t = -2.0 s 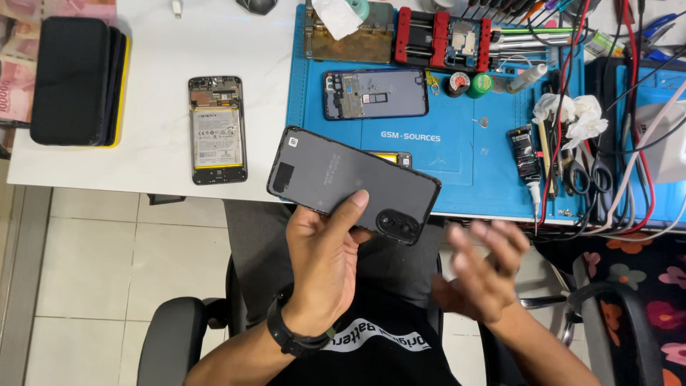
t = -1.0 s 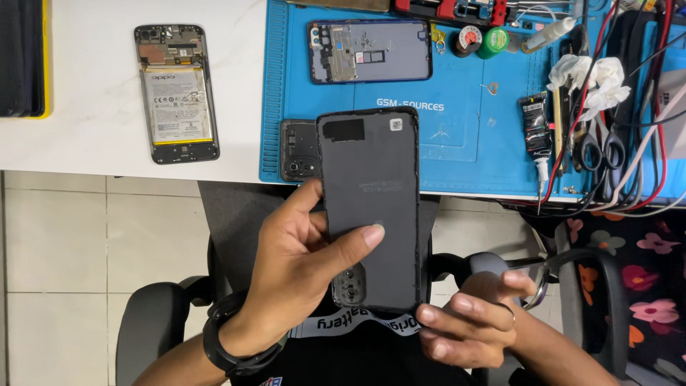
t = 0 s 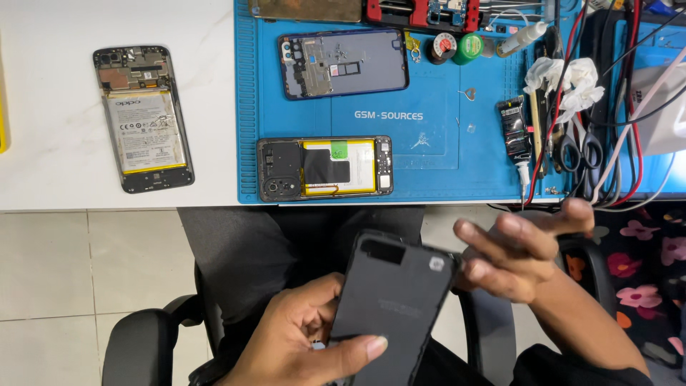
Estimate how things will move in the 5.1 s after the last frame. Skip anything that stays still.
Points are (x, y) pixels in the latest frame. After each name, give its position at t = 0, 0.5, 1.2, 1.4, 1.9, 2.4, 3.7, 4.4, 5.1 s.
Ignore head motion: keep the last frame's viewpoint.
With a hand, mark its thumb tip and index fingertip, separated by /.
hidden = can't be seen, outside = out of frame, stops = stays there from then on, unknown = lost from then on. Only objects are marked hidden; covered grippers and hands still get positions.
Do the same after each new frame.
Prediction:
black phone back cover: (391, 316) (398, 308) (488, 306) (440, 364) (340, 378) (383, 286) (332, 165) (318, 165) (318, 167)
left hand: (381, 348)/(387, 310) (386, 340)/(391, 307) (437, 342)/(429, 317) outside/(408, 358) outside/(325, 365) (375, 344)/(381, 258) (288, 237)/(212, 106) (287, 211)/(257, 119) (284, 215)/(255, 123)
right hand: (476, 284)/(473, 275) (492, 256)/(506, 238) (471, 177)/(482, 157) (470, 175)/(481, 157) (478, 175)/(488, 162) (473, 169)/(491, 157) (372, 208)/(348, 160) (368, 206)/(339, 169) (369, 212)/(339, 171)

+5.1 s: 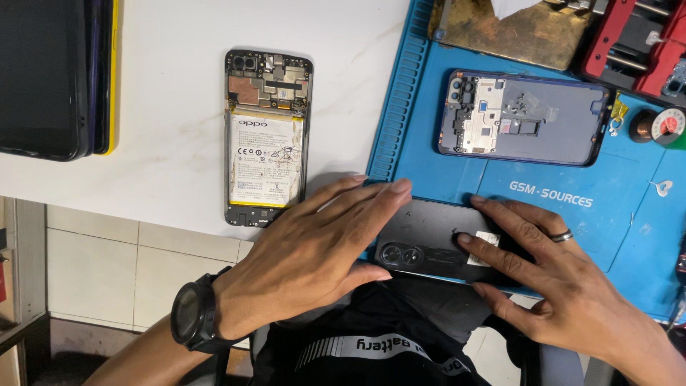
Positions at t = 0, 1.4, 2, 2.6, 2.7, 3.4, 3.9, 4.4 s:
black phone back cover: (445, 241) (453, 253) outside outside outside outside outside outside
left hand: (391, 287)/(404, 198) (410, 279)/(393, 210) outside outside outside outside outside outside
right hand: (483, 298)/(461, 244) (466, 254)/(469, 241) outside outside outside outside outside/(525, 383) (504, 383)/(519, 356)

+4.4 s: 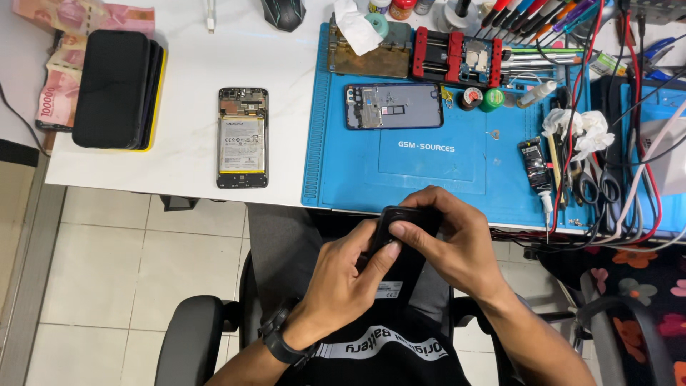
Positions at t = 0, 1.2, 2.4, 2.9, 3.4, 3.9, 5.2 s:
black phone back cover: (397, 263) (390, 269) (413, 267) (395, 282) (314, 211) (374, 248) (375, 164)
black phone body with yellow-edged battery and green sticker: (397, 263) (390, 269) (413, 267) (395, 282) (314, 211) (374, 248) (375, 164)
left hand: (396, 253)/(398, 247) (375, 228)/(386, 229) (398, 227)/(412, 230) (370, 195)/(401, 204) (333, 203)/(336, 189) (404, 252)/(401, 241) (255, 200)/(366, 164)
right hand: (396, 233)/(404, 219) (417, 236)/(417, 228) (436, 231)/(437, 223) (447, 226)/(424, 193) (399, 253)/(401, 247) (414, 228)/(432, 190) (421, 204)/(434, 182)

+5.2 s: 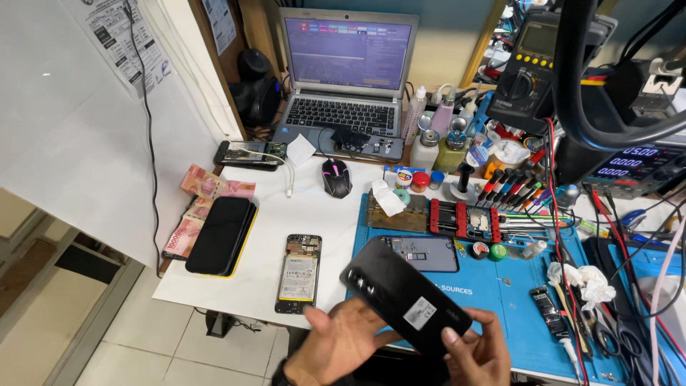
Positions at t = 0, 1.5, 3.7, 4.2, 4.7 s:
black phone back cover: (405, 297) (344, 343) outside (437, 306) (448, 329)
black phone body with yellow-edged battery and green sticker: (405, 297) (344, 343) outside (437, 306) (448, 329)
left hand: (322, 314)/(399, 295) (337, 326)/(362, 329) outside (440, 314)/(472, 293) (448, 347)/(474, 348)
right hand: (447, 336)/(458, 317) (364, 376)/(385, 323) unknown

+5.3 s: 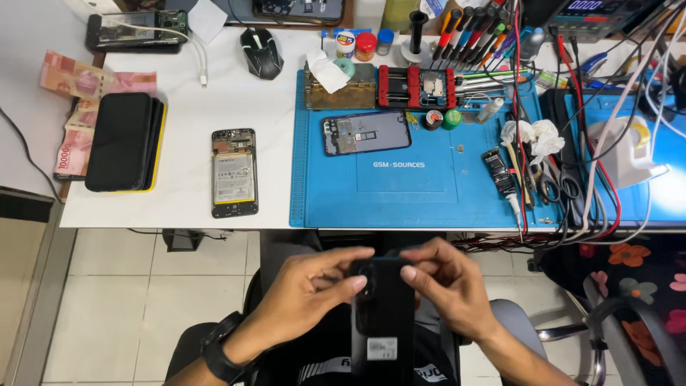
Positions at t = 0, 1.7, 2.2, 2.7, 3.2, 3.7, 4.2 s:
black phone back cover: (383, 322) (364, 292) (352, 294) (336, 188) (360, 229) (369, 268) (380, 282)
black phone body with yellow-edged battery and green sticker: (383, 322) (364, 292) (352, 294) (336, 188) (360, 229) (369, 268) (380, 282)
right hand: (408, 278)/(406, 265) (388, 315)/(385, 257) (387, 319)/(374, 294) (354, 244)/(400, 183) (372, 212)/(420, 150) (404, 229)/(404, 218) (394, 232)/(384, 209)

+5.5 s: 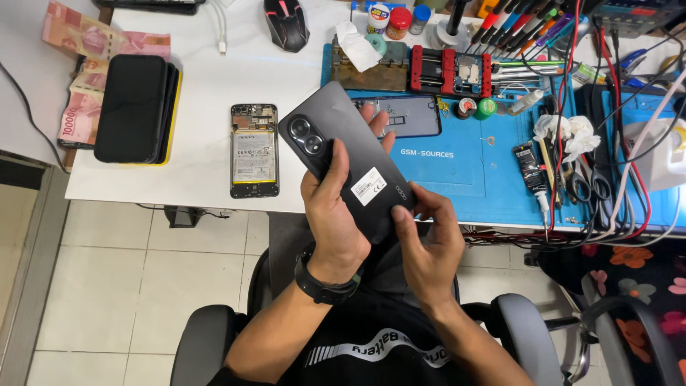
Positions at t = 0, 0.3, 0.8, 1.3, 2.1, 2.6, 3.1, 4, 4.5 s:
black phone back cover: (348, 163) (346, 163) (393, 208) (373, 250) (399, 343) (399, 341) (395, 321) (385, 171) (393, 205)
black phone body with yellow-edged battery and green sticker: (348, 163) (346, 163) (393, 208) (373, 250) (399, 343) (399, 341) (395, 321) (385, 171) (393, 205)
left hand: (341, 150)/(355, 119) (338, 149)/(346, 117) (387, 188)/(430, 180) (365, 220)/(396, 231) (401, 290)/(395, 289) (395, 290)/(385, 297) (374, 323)/(371, 278) (376, 171)/(414, 139) (361, 211)/(397, 189)
right hand: (401, 215)/(417, 192) (374, 233)/(412, 186) (398, 201)/(444, 151) (383, 258)/(420, 195) (420, 289)/(415, 281) (421, 281)/(411, 278) (427, 335)/(424, 268) (409, 239)/(461, 189) (399, 241)/(453, 172)

